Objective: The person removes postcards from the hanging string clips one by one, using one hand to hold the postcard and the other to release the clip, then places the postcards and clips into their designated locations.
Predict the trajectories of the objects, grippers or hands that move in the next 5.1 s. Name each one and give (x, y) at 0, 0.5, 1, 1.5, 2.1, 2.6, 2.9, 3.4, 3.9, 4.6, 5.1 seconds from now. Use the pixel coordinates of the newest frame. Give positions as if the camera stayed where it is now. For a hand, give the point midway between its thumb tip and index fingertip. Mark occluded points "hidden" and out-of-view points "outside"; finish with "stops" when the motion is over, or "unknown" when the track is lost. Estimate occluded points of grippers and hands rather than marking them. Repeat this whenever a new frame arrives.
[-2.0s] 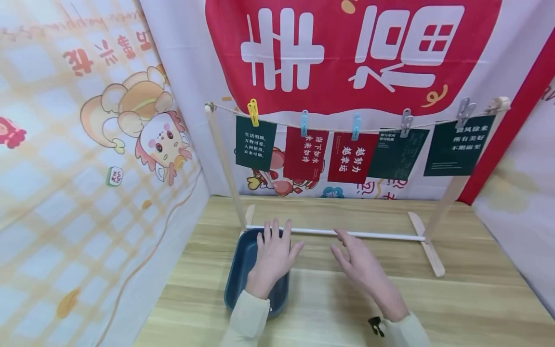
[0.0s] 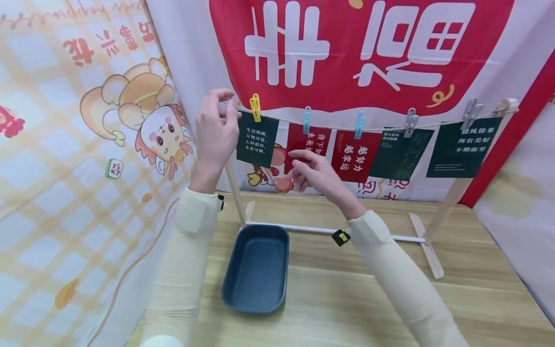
dark green postcard: (257, 140) (257, 140) (257, 140) (257, 141) (257, 143) (257, 143) (256, 144) (255, 146) (255, 152) (257, 162) (268, 174)
left hand: (233, 97) (246, 93) (251, 93) (251, 96) (253, 97) (253, 100) (251, 100) (253, 99) (250, 95) (251, 88) (255, 91)
right hand: (285, 160) (269, 158) (263, 155) (260, 153) (264, 153) (265, 154) (262, 154) (264, 157) (265, 163) (268, 174) (279, 186)

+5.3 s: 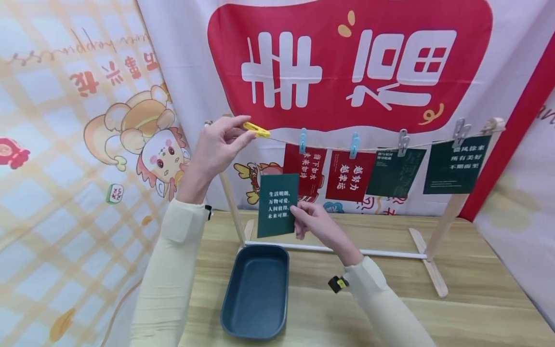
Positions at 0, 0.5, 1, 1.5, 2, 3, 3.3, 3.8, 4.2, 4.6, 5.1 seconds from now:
dark green postcard: (277, 204) (301, 222) (319, 236) (330, 249) (352, 267) (381, 298) (386, 304) (394, 312) (400, 317) (399, 316) (396, 317)
yellow clothespin: (257, 130) (247, 151) (244, 182) (248, 209) (253, 226) (269, 263) (268, 268) (267, 269) stops
left hand: (250, 128) (237, 156) (236, 191) (243, 217) (246, 233) (260, 262) stops
right hand: (286, 214) (308, 230) (326, 245) (344, 259) (364, 275) (395, 304) (400, 310) (418, 323) (416, 323) (417, 324) (411, 323)

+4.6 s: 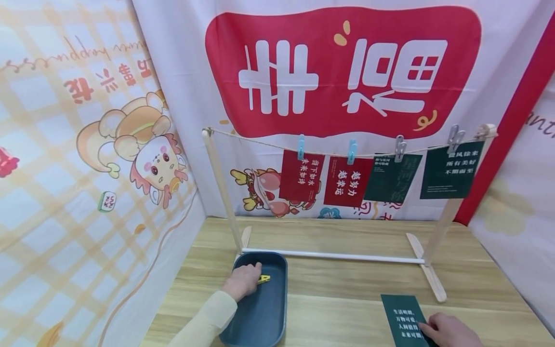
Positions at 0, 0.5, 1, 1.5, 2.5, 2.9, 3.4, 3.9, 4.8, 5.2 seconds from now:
dark green postcard: (406, 323) (404, 323) (415, 303) stops
left hand: (254, 273) (256, 272) (259, 264) (275, 247) (269, 209) (273, 186) (277, 171) (284, 151) (299, 140) (301, 142)
right hand: (417, 329) (411, 328) (407, 313) (360, 270) (343, 228) (334, 217) (325, 211) (318, 199) (309, 186) (302, 188)

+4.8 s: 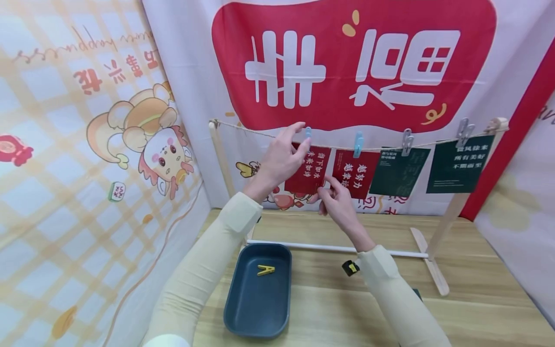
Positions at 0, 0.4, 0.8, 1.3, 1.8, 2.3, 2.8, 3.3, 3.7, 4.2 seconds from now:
red postcard: (308, 170) (305, 173) (304, 171) (301, 175) (301, 175) (297, 180) (295, 186) (296, 190) (311, 198) (329, 209)
light blue clothespin: (308, 136) (307, 138) (308, 137) (308, 136) (312, 137) (311, 135) (307, 135) (300, 132) (298, 135) (296, 161)
left hand: (305, 134) (307, 136) (310, 132) (312, 135) (313, 135) (313, 129) (309, 120) (298, 115) (295, 129) (288, 158)
right hand: (314, 180) (307, 182) (305, 181) (304, 183) (306, 186) (302, 190) (300, 197) (302, 201) (316, 209) (332, 219)

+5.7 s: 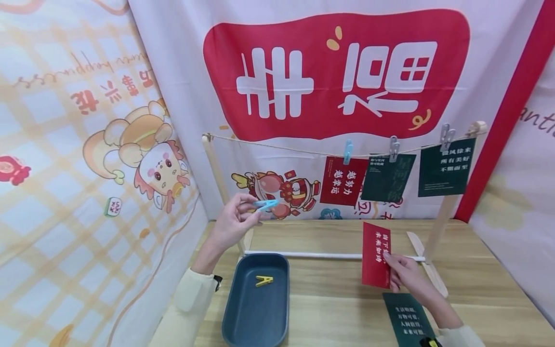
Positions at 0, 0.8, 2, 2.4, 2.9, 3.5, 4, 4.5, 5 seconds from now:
red postcard: (376, 255) (394, 289) (409, 314) (408, 317) stops
light blue clothespin: (267, 205) (255, 233) (266, 274) (269, 284) (269, 288) (267, 292) stops
left hand: (255, 207) (247, 236) (258, 275) (261, 285) (262, 288) (260, 292) (259, 292) (260, 290) (265, 276)
right hand: (380, 261) (396, 291) (418, 320) (417, 321) (417, 322) (413, 320) (416, 324) (418, 321) (418, 313)

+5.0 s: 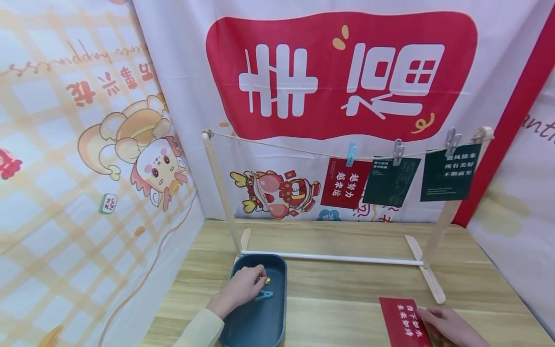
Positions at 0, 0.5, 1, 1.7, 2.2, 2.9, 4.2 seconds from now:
left hand: (263, 278) (268, 267) (271, 254) (271, 236) (279, 221) (291, 201) (338, 154)
right hand: (416, 318) (405, 299) (398, 279) (386, 256) (371, 235) (364, 209) (353, 196)

